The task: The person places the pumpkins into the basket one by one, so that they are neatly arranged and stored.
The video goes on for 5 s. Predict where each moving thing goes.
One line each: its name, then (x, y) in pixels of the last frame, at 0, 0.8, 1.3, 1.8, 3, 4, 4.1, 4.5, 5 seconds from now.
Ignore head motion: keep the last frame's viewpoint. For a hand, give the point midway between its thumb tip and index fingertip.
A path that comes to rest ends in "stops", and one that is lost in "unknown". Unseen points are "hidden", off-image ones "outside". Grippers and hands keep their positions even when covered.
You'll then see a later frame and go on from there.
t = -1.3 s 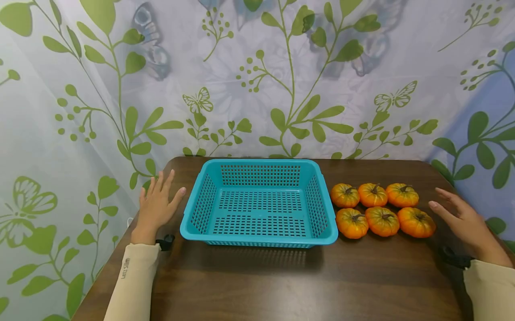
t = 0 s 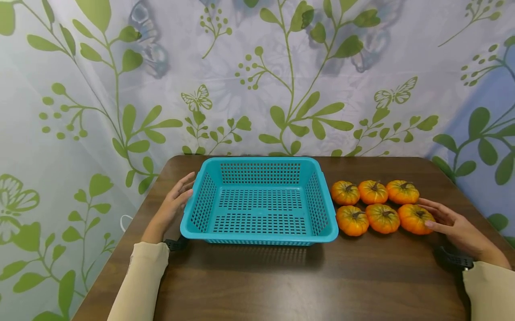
small orange pumpkin: (416, 219) (417, 219) (418, 217) (419, 213) (410, 198) (391, 191) (388, 190) (377, 189) (366, 189)
right hand: (426, 210) (422, 215) (424, 213) (424, 208) (418, 194) (397, 187) (394, 186) (384, 185) (370, 185)

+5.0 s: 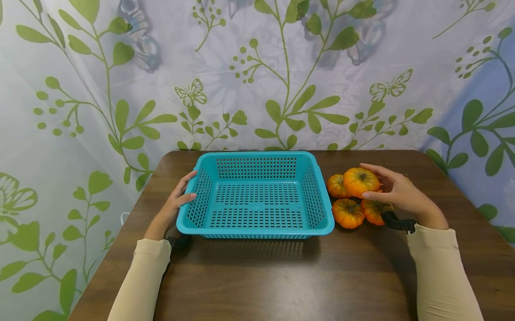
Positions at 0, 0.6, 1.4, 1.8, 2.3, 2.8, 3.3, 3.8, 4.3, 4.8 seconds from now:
small orange pumpkin: (361, 183) (344, 181) (326, 181) (315, 184) (296, 182) (276, 177) (260, 177) (250, 179) (245, 179) (237, 180)
right hand: (366, 179) (350, 177) (330, 177) (320, 182) (302, 179) (282, 174) (265, 175) (254, 175) (249, 177) (242, 178)

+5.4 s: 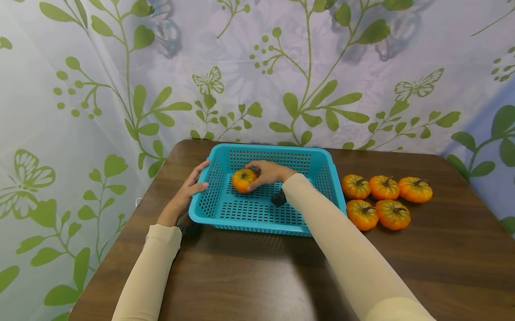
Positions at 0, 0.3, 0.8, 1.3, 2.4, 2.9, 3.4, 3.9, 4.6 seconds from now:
right hand: (249, 178) (246, 177) (244, 175) (246, 171) (257, 168) (282, 163) (310, 161) (336, 165) (367, 175)

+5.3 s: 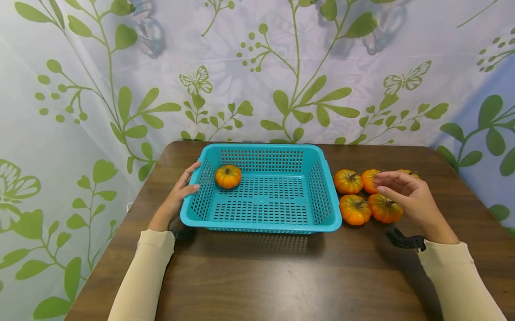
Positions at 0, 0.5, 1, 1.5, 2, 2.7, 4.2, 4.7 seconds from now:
small orange pumpkin: (385, 208) (385, 208) (385, 208) (385, 208) (386, 208) (387, 207) (384, 190) (369, 185)
right hand: (382, 184) (397, 189) (399, 197) (399, 205) (397, 207) (399, 207) (397, 188) (382, 182)

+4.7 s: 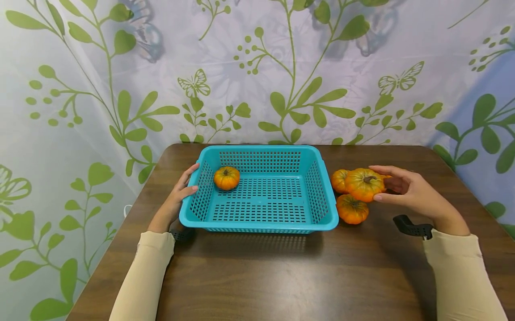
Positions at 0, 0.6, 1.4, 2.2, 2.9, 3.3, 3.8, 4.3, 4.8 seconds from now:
small orange pumpkin: (365, 185) (347, 177) (319, 176) (291, 173) (276, 170) (269, 169) (261, 172) (258, 177) (256, 179)
right hand: (378, 181) (358, 175) (330, 172) (301, 169) (284, 167) (276, 166) (267, 168) (263, 173) (262, 176)

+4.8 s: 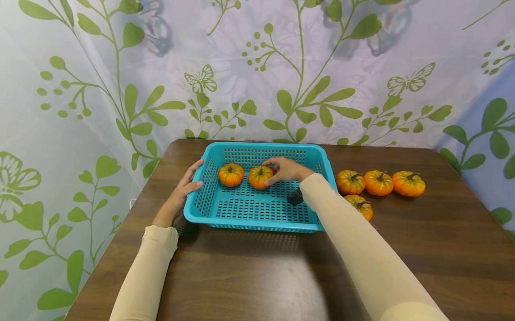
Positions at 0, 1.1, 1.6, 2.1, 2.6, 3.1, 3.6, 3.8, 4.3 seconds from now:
right hand: (266, 174) (263, 172) (266, 170) (269, 162) (270, 154) (275, 152) (288, 157) (295, 159) (315, 167)

